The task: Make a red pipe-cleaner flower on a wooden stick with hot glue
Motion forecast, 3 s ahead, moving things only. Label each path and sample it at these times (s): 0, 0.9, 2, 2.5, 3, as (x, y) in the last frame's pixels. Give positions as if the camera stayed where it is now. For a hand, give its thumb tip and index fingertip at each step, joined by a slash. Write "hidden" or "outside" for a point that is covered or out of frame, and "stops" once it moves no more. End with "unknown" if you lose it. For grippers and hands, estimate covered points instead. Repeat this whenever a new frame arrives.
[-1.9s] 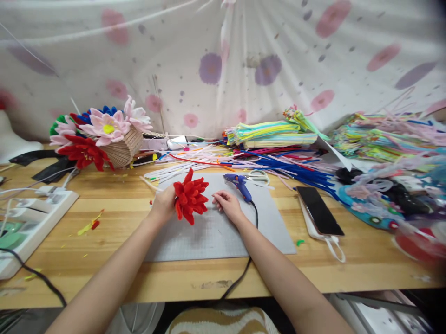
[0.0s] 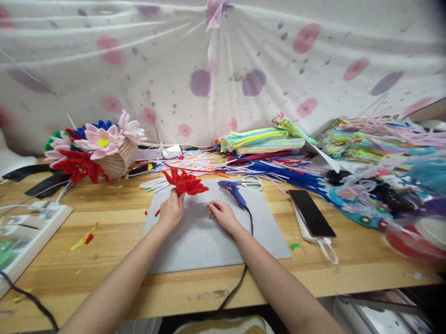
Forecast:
red pipe-cleaner flower on a stick: (183, 184) (190, 200) stops
large pink flower with yellow center: (102, 141) (102, 141) (105, 138) (109, 145) (115, 158)
left hand: (150, 192)/(148, 191) (96, 167)/(92, 168) (68, 145)/(76, 141) unknown
right hand: (177, 203)/(175, 208) (178, 202)/(176, 206) (178, 202)/(176, 206) (178, 202)/(176, 207) (170, 190)/(171, 161)

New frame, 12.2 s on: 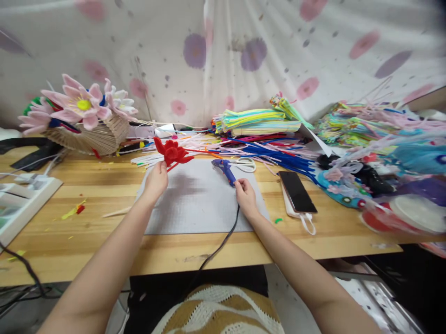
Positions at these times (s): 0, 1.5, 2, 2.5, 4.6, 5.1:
red pipe-cleaner flower on a stick: (171, 154) (178, 157) (197, 178) (182, 164) outside (157, 146)
left hand: (134, 162)/(139, 166) (143, 166)/(143, 170) (155, 192)/(158, 193) (149, 172)/(142, 172) outside (118, 160)/(123, 159)
right hand: (204, 180)/(203, 182) (160, 194)/(160, 192) unknown

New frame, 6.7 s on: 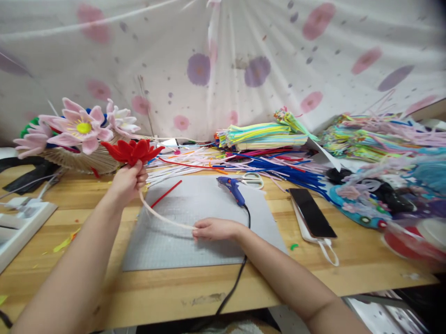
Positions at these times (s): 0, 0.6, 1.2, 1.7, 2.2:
red pipe-cleaner flower on a stick: (132, 153) (166, 177) (162, 176) (170, 171) (155, 177)
long red pipe cleaner: (188, 165) (188, 165) (188, 162) (200, 181) (215, 212)
left hand: (112, 162)/(110, 166) (138, 182)/(139, 186) (137, 180)/(137, 185) (138, 178)/(140, 180) (126, 186)/(127, 191)
right hand: (161, 233)/(166, 241) (196, 171)/(198, 172) (183, 167)/(186, 169) (188, 185)/(185, 189) (166, 198)/(162, 192)

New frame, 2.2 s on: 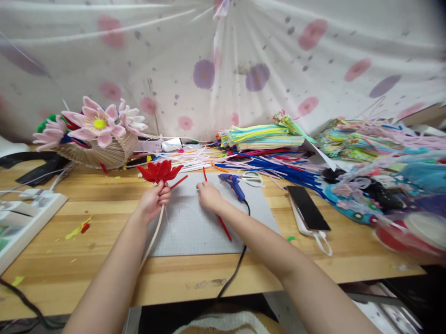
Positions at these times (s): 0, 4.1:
left hand: (132, 180)/(133, 185) (123, 183)/(125, 184)
right hand: (169, 194)/(165, 188) (169, 198)/(174, 187)

